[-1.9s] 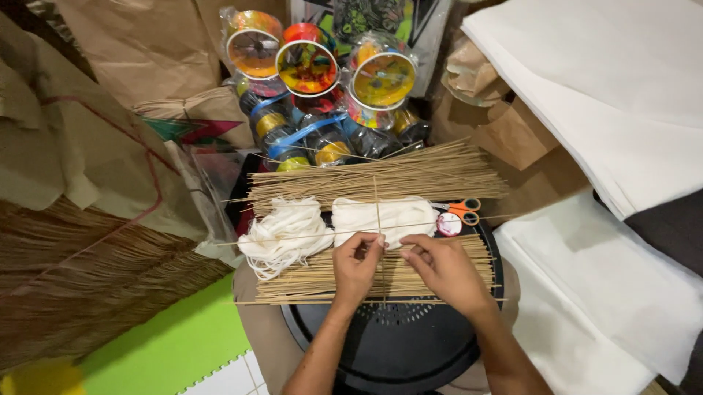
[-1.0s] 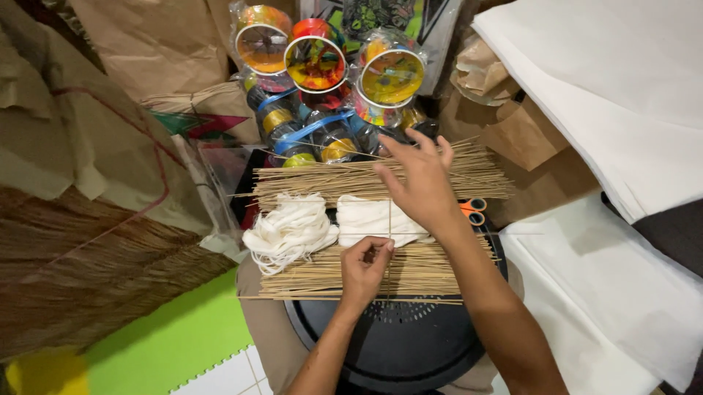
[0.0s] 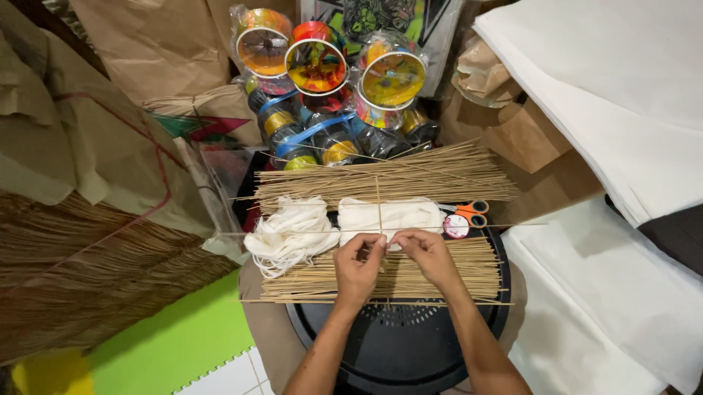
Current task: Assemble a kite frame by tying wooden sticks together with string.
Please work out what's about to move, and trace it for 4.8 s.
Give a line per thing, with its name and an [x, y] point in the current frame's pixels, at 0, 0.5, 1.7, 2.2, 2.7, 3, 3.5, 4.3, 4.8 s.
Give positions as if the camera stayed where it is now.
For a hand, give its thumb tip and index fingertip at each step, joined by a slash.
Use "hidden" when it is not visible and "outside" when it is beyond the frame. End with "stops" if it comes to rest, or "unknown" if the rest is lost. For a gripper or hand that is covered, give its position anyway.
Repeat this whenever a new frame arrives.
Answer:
kite frame of crossed thin wooden sticks: [381, 233] [390, 238] [392, 239] [389, 236] [387, 235] [394, 238] [391, 240] [387, 238] [378, 232]
left hand: [383, 238]/[388, 241] [392, 245]/[395, 247] [395, 247]/[398, 252] [390, 244]/[393, 246] [388, 241]/[392, 245] [394, 244]/[397, 249] [393, 247]/[395, 251] [386, 246]/[390, 248] [378, 239]/[384, 242]
right hand: [392, 236]/[385, 233] [407, 255]/[395, 247] [414, 274]/[406, 270] [381, 236]/[373, 232] [417, 274]/[406, 276] [376, 178]/[369, 169] [369, 149]/[364, 134] [385, 237]/[377, 205] [400, 246]/[389, 245]

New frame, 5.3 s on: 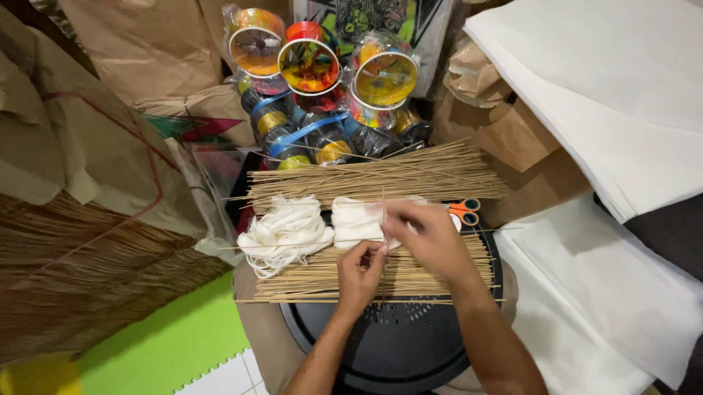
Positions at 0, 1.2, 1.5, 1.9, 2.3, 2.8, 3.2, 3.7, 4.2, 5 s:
right hand: [380, 222]/[371, 211] [393, 244]/[392, 216] [388, 243]/[380, 238] [402, 272]/[393, 275] [342, 155]/[332, 149] [401, 167]/[394, 156] [399, 271]/[391, 255] [380, 239]/[376, 239] [385, 263]/[378, 258] [383, 190]/[372, 182]

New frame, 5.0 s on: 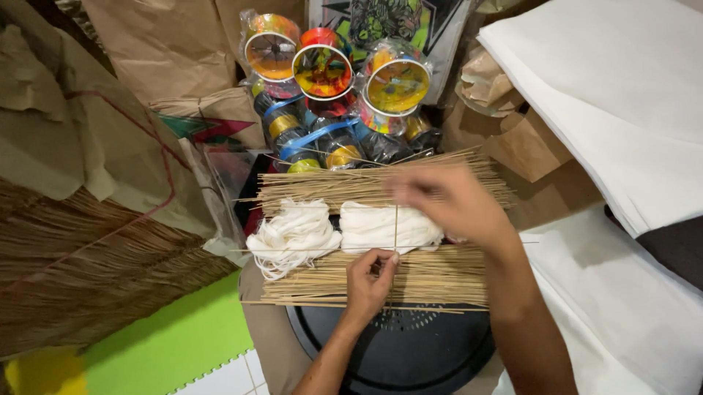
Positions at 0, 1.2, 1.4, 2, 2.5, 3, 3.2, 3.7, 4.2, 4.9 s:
left hand: [396, 256]/[400, 260] [393, 251]/[396, 251] [393, 251]/[396, 249] [399, 253]/[402, 251] [398, 254]/[402, 253] [397, 259]/[399, 255] [395, 257]/[393, 251] [397, 266]/[401, 270] [398, 261]/[400, 258] [460, 173]/[431, 182]
right hand: [395, 194]/[385, 186] [411, 262]/[404, 256] [408, 267]/[402, 258] [399, 261]/[393, 258] [403, 260]/[405, 240] [405, 250]/[401, 247] [405, 250]/[401, 248] [403, 245]/[399, 241] [403, 241]/[399, 238] [391, 250]/[388, 248]

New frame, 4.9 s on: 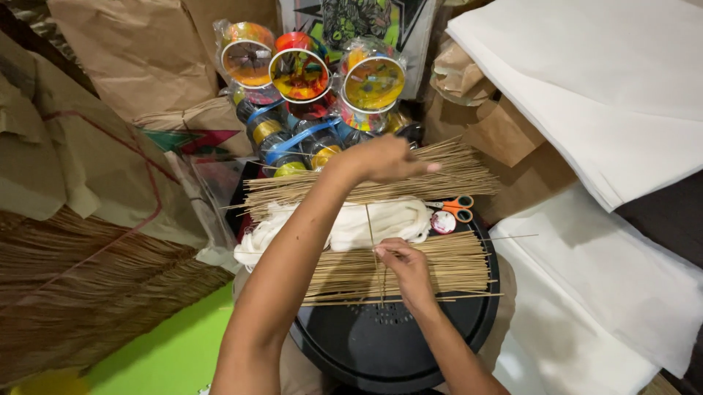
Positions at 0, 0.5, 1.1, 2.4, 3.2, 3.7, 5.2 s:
kite frame of crossed thin wooden sticks: [375, 249] [381, 247] [389, 246] [391, 251] [391, 250] [391, 249] [386, 235]
left hand: [435, 169]/[411, 180] [379, 171]/[370, 161] [373, 249]/[378, 237] [390, 227]/[393, 227] [381, 231]/[385, 231] [378, 253]/[398, 228] [378, 270]/[378, 276]
right hand: [378, 250]/[375, 248] [384, 250]/[381, 246] [392, 247]/[388, 243] [393, 249]/[391, 243] [394, 251]/[391, 245] [393, 249]/[390, 243] [390, 235]/[388, 230]

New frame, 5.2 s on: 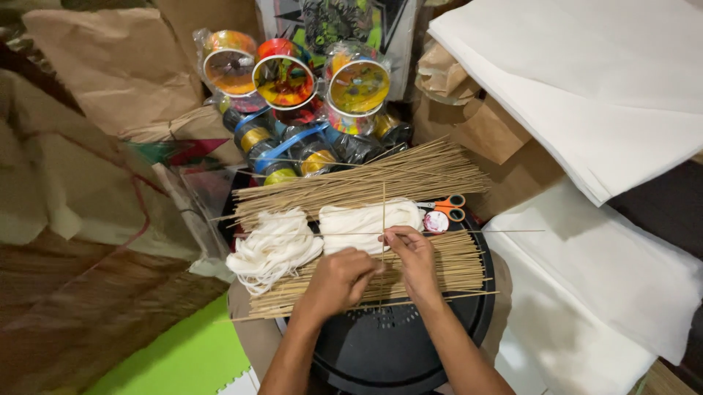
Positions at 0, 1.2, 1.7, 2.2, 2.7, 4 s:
left hand: [377, 270]/[377, 276] [422, 128]/[439, 112] [403, 203]/[403, 190] [368, 245]/[365, 239] [381, 218]/[388, 216] [375, 232]/[385, 235]

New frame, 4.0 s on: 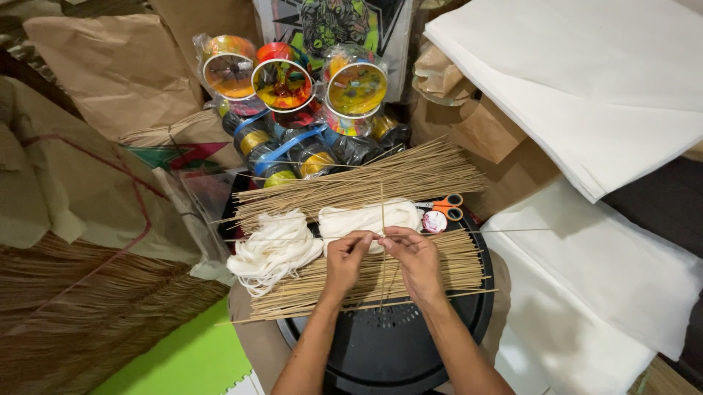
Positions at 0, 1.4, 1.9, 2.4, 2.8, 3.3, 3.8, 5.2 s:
kite frame of crossed thin wooden sticks: [383, 236] [374, 239] [378, 239] [387, 238] [384, 238] [382, 232] [368, 240] [389, 235]
left hand: [371, 235]/[382, 237] [394, 169]/[378, 172] [362, 246]/[359, 220] [371, 246]/[377, 247] [366, 248]/[374, 252] [373, 262]/[383, 260] [436, 153]/[415, 172] [366, 248]/[373, 251]
right hand: [384, 243]/[386, 228] [374, 244]/[375, 235] [377, 246]/[382, 236] [387, 245]/[391, 234] [384, 245]/[389, 234] [379, 239]/[384, 230] [367, 246]/[371, 237] [387, 241]/[392, 231]

